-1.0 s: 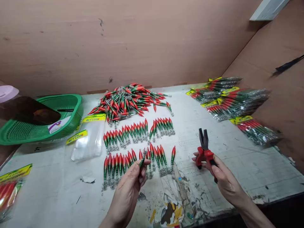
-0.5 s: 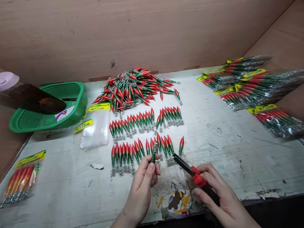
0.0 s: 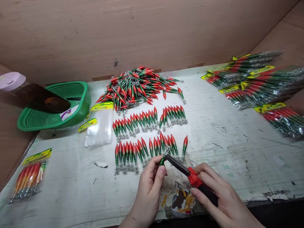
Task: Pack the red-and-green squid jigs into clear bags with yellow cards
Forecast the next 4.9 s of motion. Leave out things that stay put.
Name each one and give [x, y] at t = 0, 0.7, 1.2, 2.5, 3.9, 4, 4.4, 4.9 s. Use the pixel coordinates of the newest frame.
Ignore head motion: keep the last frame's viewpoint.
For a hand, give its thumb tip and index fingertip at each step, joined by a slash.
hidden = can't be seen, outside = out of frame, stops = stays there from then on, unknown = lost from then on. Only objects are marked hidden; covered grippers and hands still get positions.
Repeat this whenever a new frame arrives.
red-and-black pliers: [194, 178] [197, 179] [199, 179] [197, 179] [227, 151] [233, 147] [231, 145] [228, 141]
red-and-green squid jig: [160, 158] [164, 163] [164, 160] [162, 158] [152, 147] [176, 149] hidden hidden
right hand: [194, 188]/[193, 191] [198, 190]/[195, 190] [197, 188]/[194, 188] [194, 186]/[191, 188] [220, 157]/[217, 157] [225, 151]/[226, 151] [223, 149]/[226, 148] [219, 146]/[221, 146]

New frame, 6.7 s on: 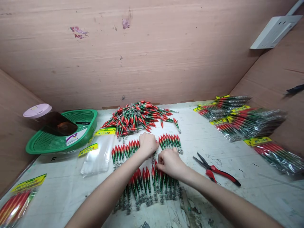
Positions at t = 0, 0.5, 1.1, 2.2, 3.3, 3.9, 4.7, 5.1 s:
red-and-green squid jig: [155, 153] [154, 152] [156, 148] [157, 146] hidden hidden hidden hidden
red-and-green squid jig: [176, 124] [176, 124] [176, 124] [176, 124] [176, 122] [189, 127] [197, 152] [193, 166]
red-and-green squid jig: hidden hidden hidden hidden hidden [158, 115] [183, 155] [181, 164]
left hand: [158, 141]/[152, 142] [158, 143]/[154, 139] [157, 141]/[153, 139] [155, 137]/[152, 135] [166, 121]/[162, 118] [162, 116]/[159, 114] [182, 153]/[179, 148] [184, 158]/[183, 149]
right hand: [158, 161]/[162, 166] [155, 167]/[159, 172] [156, 166]/[160, 172] [154, 167]/[159, 174] [174, 122]/[177, 120] [185, 122]/[186, 122] [196, 152]/[192, 151] [191, 163]/[189, 164]

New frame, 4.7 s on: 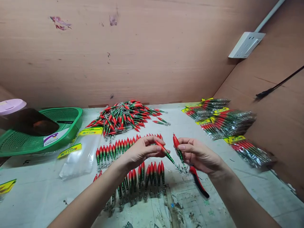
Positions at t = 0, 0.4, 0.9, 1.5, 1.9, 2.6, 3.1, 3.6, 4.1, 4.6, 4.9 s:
red-and-green squid jig: [178, 149] [173, 162] [174, 170] [169, 173] [167, 171] [167, 171] hidden hidden hidden hidden hidden
red-and-green squid jig: [165, 152] [163, 160] [161, 167] [165, 173] [164, 171] [164, 171] hidden hidden hidden hidden hidden
red-and-green squid jig: [160, 122] [160, 122] [160, 122] [160, 122] [160, 123] [159, 142] [165, 164] [168, 168] [75, 195] [84, 194] [84, 194]
red-and-green squid jig: [162, 120] [162, 120] [162, 120] [162, 120] [163, 120] [178, 137] [176, 163] [175, 166] [173, 171] [170, 168] [169, 167]
left hand: [165, 150]/[162, 146] [166, 155]/[167, 147] [166, 161]/[164, 156] [165, 164]/[164, 159] [162, 123]/[161, 119] [160, 142]/[160, 139] [167, 163]/[168, 148] [169, 165]/[171, 148] [85, 187]/[87, 176] [87, 183]/[89, 176] [107, 144]/[110, 140]
right hand: [177, 149]/[175, 148] [172, 160]/[171, 161] [169, 168]/[175, 167] [166, 168]/[171, 170] [162, 120]/[163, 119] [173, 134]/[176, 137] [174, 163]/[172, 161] [173, 165]/[173, 164] [168, 169]/[173, 168] [166, 166]/[171, 167] [161, 131]/[162, 132]

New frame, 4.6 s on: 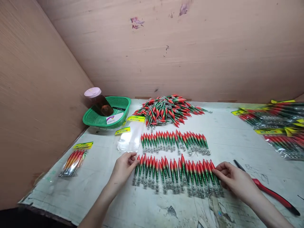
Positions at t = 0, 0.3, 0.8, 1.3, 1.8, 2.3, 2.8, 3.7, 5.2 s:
red-and-green squid jig: hidden hidden hidden [196, 112] [201, 117] [210, 125] [212, 150] [204, 149] [203, 142]
red-and-green squid jig: [203, 110] [203, 110] [201, 108] [212, 113] [232, 120] [241, 134] [244, 157] [222, 145] [207, 143]
left hand: [137, 159]/[137, 155] [154, 132]/[155, 129] [182, 120]/[184, 121] [197, 119]/[197, 117] [215, 110]/[214, 106] [219, 116]/[218, 114] [227, 143]/[224, 137] [214, 144]/[209, 135] [181, 114]/[183, 117]
right hand: [213, 169]/[217, 172] [207, 131]/[208, 133] [201, 108]/[203, 106] [209, 112]/[210, 110] [227, 119]/[231, 121] [248, 128]/[242, 131] [251, 152]/[242, 153] [217, 138]/[220, 142] [195, 117]/[196, 115]

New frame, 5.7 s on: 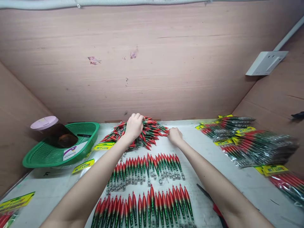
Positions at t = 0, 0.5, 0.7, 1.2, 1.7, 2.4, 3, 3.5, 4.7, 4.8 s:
red-and-black pliers: [215, 206] [215, 206] [215, 206] [215, 206] [215, 206] [215, 206] [234, 219] hidden outside outside
red-and-green squid jig: hidden [146, 115] [139, 112] [168, 149] [176, 168] [162, 185] outside outside outside outside
red-and-green squid jig: [167, 132] [171, 131] [176, 132] [182, 152] [189, 186] [183, 170] [177, 171] stops
left hand: [142, 123]/[146, 122] [147, 111]/[146, 110] [141, 108]/[141, 106] [168, 143]/[171, 138] [178, 163]/[181, 154] [165, 178]/[163, 170] [155, 219]/[156, 206] outside outside/[159, 217] outside/[157, 213]
right hand: [166, 135]/[168, 131] [169, 134]/[170, 131] [172, 132]/[173, 131] [180, 152]/[179, 152] [190, 178]/[185, 176] [184, 163]/[188, 165] outside unknown

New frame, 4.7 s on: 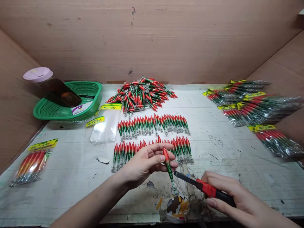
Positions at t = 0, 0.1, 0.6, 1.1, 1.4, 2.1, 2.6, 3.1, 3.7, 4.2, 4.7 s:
red-and-black pliers: [208, 189] [208, 191] [207, 193] [203, 196] [206, 195] [203, 192] [202, 190] [199, 188] [200, 195] [229, 151] [231, 147]
red-and-green squid jig: [168, 165] [166, 163] [165, 164] [166, 167] [167, 168] [167, 166] [165, 163] [163, 162] [163, 168] [193, 155] [194, 152]
left hand: [171, 157]/[173, 149] [168, 155]/[171, 146] [167, 157]/[170, 148] [170, 161]/[173, 152] [170, 162]/[174, 154] [173, 159]/[173, 153] [169, 157]/[171, 151] [168, 155]/[168, 148] [166, 160]/[170, 152] [192, 147]/[191, 142] [198, 143]/[198, 137]
right hand: [209, 203]/[207, 204] [209, 204]/[209, 207] [208, 208]/[208, 210] [207, 211]/[201, 207] [209, 209]/[199, 199] [206, 206]/[206, 208] [206, 205]/[197, 196] [202, 202]/[198, 197] [202, 206]/[198, 206] [225, 154]/[228, 156] [203, 151]/[203, 154]

